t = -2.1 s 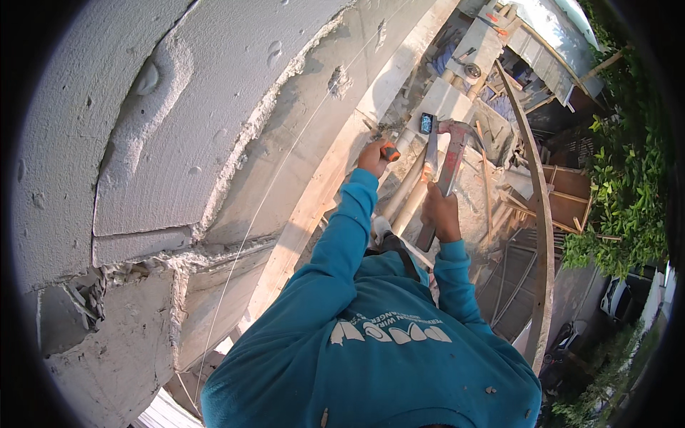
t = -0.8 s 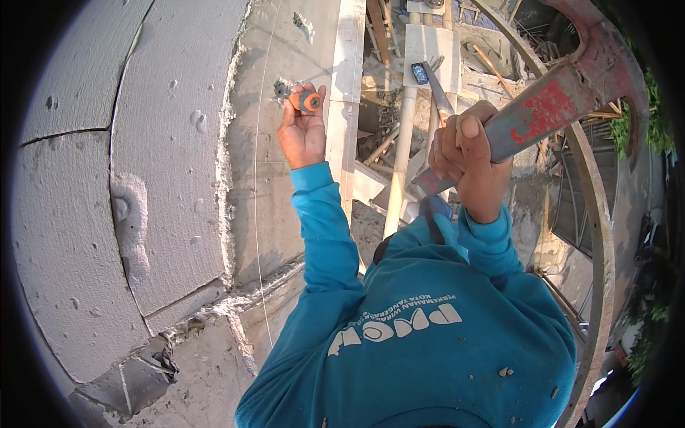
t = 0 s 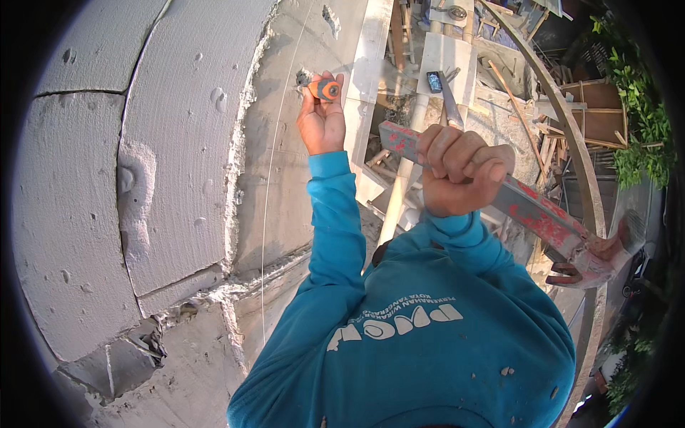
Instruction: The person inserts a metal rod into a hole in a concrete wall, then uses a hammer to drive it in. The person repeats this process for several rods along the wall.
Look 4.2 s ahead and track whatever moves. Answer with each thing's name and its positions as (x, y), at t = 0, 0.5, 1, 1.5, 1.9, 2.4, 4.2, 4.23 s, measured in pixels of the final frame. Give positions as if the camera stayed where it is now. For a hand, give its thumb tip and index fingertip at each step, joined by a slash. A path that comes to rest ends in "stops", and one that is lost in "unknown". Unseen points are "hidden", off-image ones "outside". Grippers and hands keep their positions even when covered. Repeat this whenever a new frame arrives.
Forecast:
red and gray claw hammer: (527, 209) (558, 187) (564, 171) (559, 156) (422, 96) (395, 97) (438, 114) (438, 111)
left hand: (299, 90)/(312, 79) (299, 92)/(310, 81) (299, 90)/(310, 79) (296, 91)/(305, 79) (290, 94)/(301, 83) (293, 90)/(302, 79) (317, 86)/(329, 85) (315, 85)/(327, 83)
right hand: (452, 151)/(434, 160) (514, 141)/(486, 160) (504, 126)/(480, 147) (457, 111)/(451, 137) (393, 134)/(395, 150) (378, 136)/(386, 151) (411, 142)/(414, 153) (412, 138)/(413, 151)

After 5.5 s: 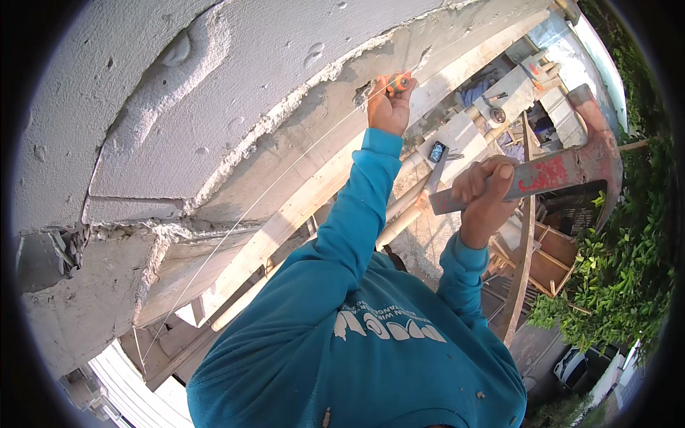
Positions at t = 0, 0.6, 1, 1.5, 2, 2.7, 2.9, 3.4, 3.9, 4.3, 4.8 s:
orange and gray handled screwdriver: (394, 85) (393, 88) (392, 85) (388, 85) (393, 86) (401, 83) (399, 134) (381, 121) (386, 123) (390, 115) (389, 109)
red and gray claw hammer: (544, 174) (557, 179) (453, 140) (424, 148) (415, 149) (457, 216) (450, 213) (432, 217) (452, 207) (446, 198) (397, 176)
left hand: (378, 77)/(388, 77) (378, 82)/(391, 82) (378, 84)/(388, 81) (374, 79)/(385, 76) (377, 80)/(392, 79) (387, 74)/(396, 77) (403, 130)/(409, 135) (381, 110)/(385, 115) (389, 112)/(387, 117) (388, 104)/(392, 111) (385, 99)/(392, 104)
right hand: (511, 166)/(489, 168) (542, 159)/(516, 163) (432, 148)/(428, 168) (406, 149)/(404, 168) (396, 161)/(397, 175) (439, 216)/(437, 235) (433, 212)/(432, 230) (417, 219)/(412, 235) (437, 206)/(430, 220) (429, 201)/(419, 214) (378, 181)/(372, 196)

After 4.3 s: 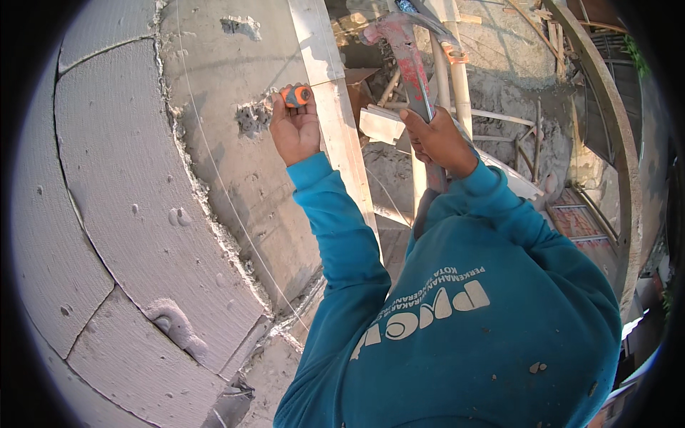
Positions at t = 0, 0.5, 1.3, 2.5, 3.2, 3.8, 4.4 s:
orange and gray handled screwdriver: (287, 97) (282, 93) (294, 83) (297, 88) (296, 87) (302, 100) (314, 114)
red and gray claw hammer: (415, 86) (354, 128) (431, 73) (381, 111) (453, 64) (459, 107) (447, 125)
left hand: (270, 100)/(283, 92) (267, 98)/(278, 86) (279, 82)/(290, 77) (288, 84)/(297, 85) (290, 84)/(297, 87) (305, 89)/(305, 96) (317, 104)/(322, 112)
right hand: (401, 114)/(413, 132) (345, 156)/(360, 168) (406, 75)/(405, 96) (367, 109)/(373, 126) (445, 49)/(441, 63) (448, 103)/(453, 116) (436, 128)/(442, 138)

